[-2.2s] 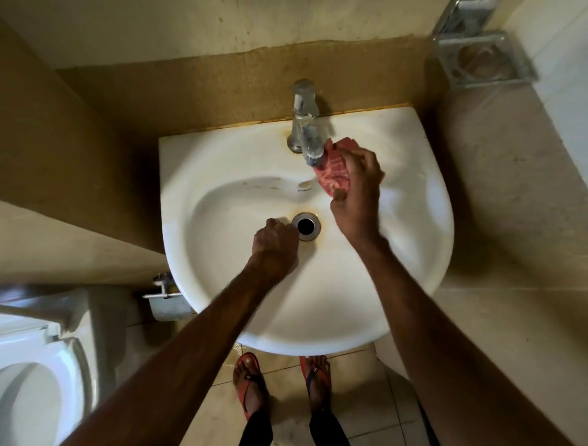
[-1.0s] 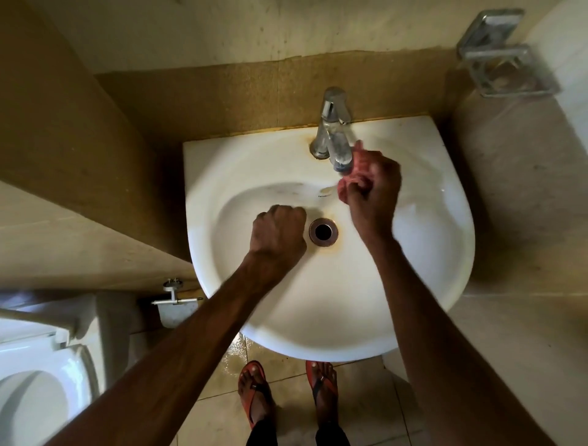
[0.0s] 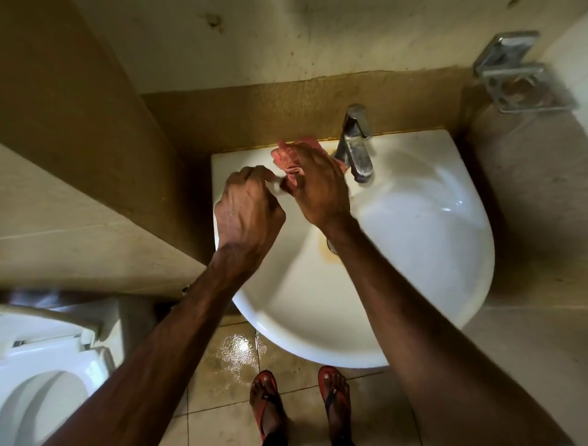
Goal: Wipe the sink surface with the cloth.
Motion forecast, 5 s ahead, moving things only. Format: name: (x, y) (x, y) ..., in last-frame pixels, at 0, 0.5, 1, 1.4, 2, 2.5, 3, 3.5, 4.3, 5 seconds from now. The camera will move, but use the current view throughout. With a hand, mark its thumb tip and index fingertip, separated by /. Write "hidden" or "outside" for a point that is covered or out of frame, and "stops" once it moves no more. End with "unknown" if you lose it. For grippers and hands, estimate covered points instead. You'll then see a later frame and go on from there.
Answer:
red checked cloth: (299, 159) (350, 196) (368, 173) (415, 162) (354, 165) (374, 192) (374, 202) (368, 204) (333, 109) (344, 131)
left hand: (262, 191)/(269, 177) (264, 212)/(273, 189) (293, 208)/(296, 182) (291, 213)/(294, 188) (302, 222)/(297, 198) (295, 221)/(294, 190) (306, 214)/(302, 190) (302, 203)/(304, 186) (293, 208)/(296, 188) (287, 205)/(294, 186)
right hand: (285, 182)/(294, 147) (345, 196)/(338, 176) (346, 185)/(355, 157) (424, 158)/(418, 143) (365, 198)/(362, 137) (384, 229)/(369, 177) (379, 207)/(377, 180) (366, 213)/(360, 183) (329, 117)/(332, 95) (326, 163)/(329, 144)

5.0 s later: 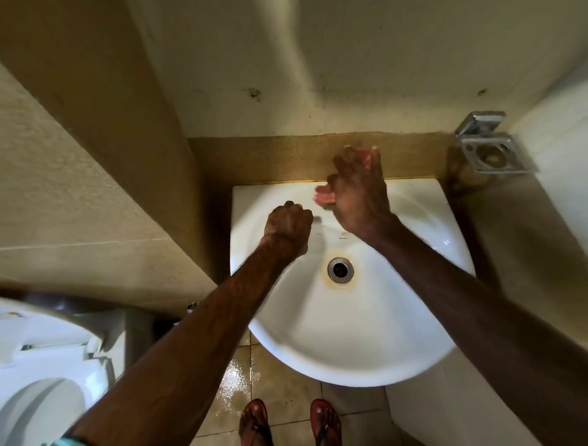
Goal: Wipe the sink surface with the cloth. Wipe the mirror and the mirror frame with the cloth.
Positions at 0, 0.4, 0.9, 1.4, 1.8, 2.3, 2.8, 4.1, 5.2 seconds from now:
red checked cloth: (347, 177) (353, 198) (394, 171) (389, 210) (457, 176) hidden hidden hidden hidden
left hand: (295, 234)/(302, 218) (294, 229)/(300, 214) (295, 234)/(301, 216) (296, 239)/(303, 220) (294, 207)/(319, 196) unknown
right hand: (331, 201)/(335, 186) (335, 230)/(345, 233) (383, 172)/(379, 166) (399, 204)/(391, 200) (519, 144)/(475, 149) unknown

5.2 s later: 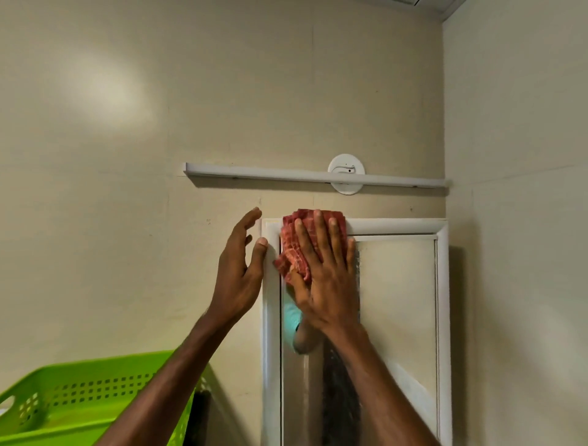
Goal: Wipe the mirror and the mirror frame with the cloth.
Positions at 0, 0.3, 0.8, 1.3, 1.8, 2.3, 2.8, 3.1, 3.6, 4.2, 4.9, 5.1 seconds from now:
red checked cloth: (309, 243) (378, 233) (377, 236) (348, 245) (432, 239) (434, 292) (344, 292) (329, 291) (294, 325) (285, 287) (285, 300) (290, 370)
left hand: (263, 238)/(258, 212) (268, 238)/(264, 214) (272, 236)/(267, 215) (273, 236)/(268, 215) (272, 238)/(267, 215) (271, 238)/(264, 215) (270, 238)/(264, 216) (269, 239)/(265, 217) (271, 240)/(268, 217) (256, 234)/(265, 217) (264, 245)/(261, 216) (274, 279)/(259, 242)
right hand: (290, 264)/(307, 222) (361, 245)/(385, 214) (361, 247)/(378, 213) (329, 260)/(347, 225) (424, 245)/(443, 218) (428, 299)/(449, 275) (326, 307)/(344, 273) (322, 309)/(329, 271) (277, 348)/(287, 306) (271, 307)/(281, 266) (270, 321)/(282, 280) (270, 399)/(283, 352)

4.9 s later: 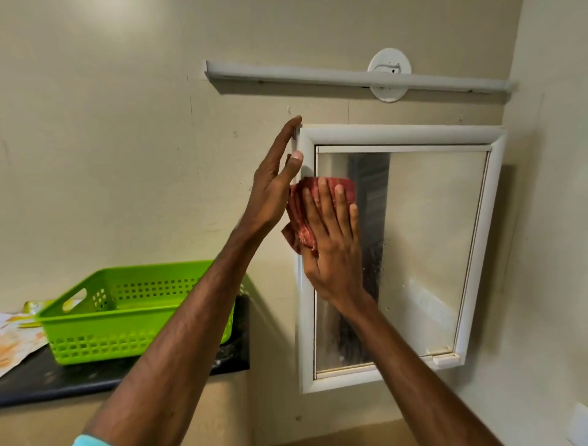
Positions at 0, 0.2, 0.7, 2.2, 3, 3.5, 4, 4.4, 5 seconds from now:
red checked cloth: (319, 212) (322, 276) (427, 249) (448, 293) (431, 286) (315, 308) (315, 350) (325, 363) (416, 333)
left hand: (299, 151)/(294, 120) (309, 188)/(293, 150) (313, 223)/(291, 182) (316, 225)/(290, 189) (314, 227)/(289, 192) (314, 232)/(291, 194) (313, 254)/(290, 219) (316, 272)/(289, 237) (322, 307)/(293, 277)
right hand: (304, 233)/(316, 191) (304, 300)/(317, 261) (414, 258)/(437, 228) (432, 297)/(462, 275) (415, 295)/(444, 274) (300, 327)/(306, 291) (305, 372)/(307, 334) (314, 391)/(314, 352) (397, 342)/(423, 320)

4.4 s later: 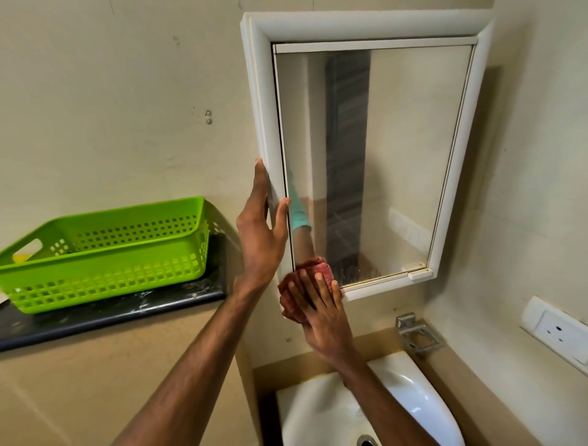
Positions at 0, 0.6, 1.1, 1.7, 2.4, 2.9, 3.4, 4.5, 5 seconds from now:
red checked cloth: (307, 289) (392, 254) (416, 242) (429, 258) (332, 292) (388, 275) (299, 301) (280, 219) (316, 300)
left hand: (288, 199)/(254, 163) (298, 235)/(264, 207) (313, 237)/(264, 212) (311, 240)/(267, 213) (289, 240)/(267, 211) (283, 246)/(266, 217) (278, 262)/(271, 219) (259, 244)/(269, 222) (267, 251)/(266, 228)
right hand: (299, 314)/(295, 280) (374, 263)/(399, 241) (403, 249)/(434, 231) (420, 258)/(438, 254) (309, 314)/(347, 283) (375, 288)/(407, 273) (276, 311)/(308, 296) (278, 236)/(295, 198) (315, 327)/(314, 290)

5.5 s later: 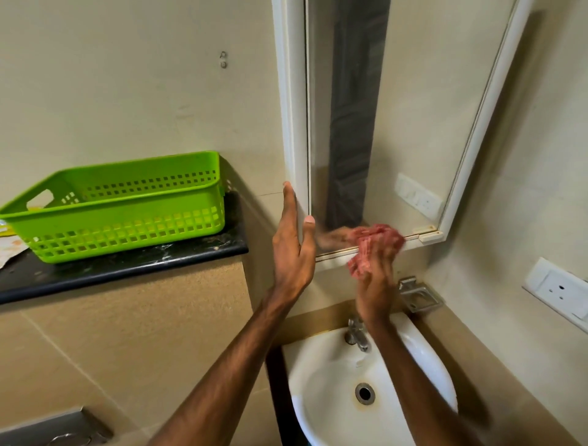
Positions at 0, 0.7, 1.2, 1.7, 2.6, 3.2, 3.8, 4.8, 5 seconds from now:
red checked cloth: (376, 250) (438, 225) (453, 213) (457, 237) (395, 127) outside (329, 0) (333, 103) (331, 105)
left hand: (311, 215)/(287, 184) (369, 259)/(364, 212) (382, 264)/(378, 224) (384, 261)/(385, 226) (340, 189)/(336, 142) (314, 130)/(291, 71) (296, 142)/(290, 74) (301, 116)/(282, 71) (298, 121)/(287, 74)
right hand: (362, 257)/(378, 237) (443, 232)/(451, 210) (450, 224)/(456, 202) (469, 228)/(463, 224) (377, 143)/(408, 112) (337, 8)/outside (312, 39)/outside (313, 129)/(323, 88) (309, 136)/(322, 91)

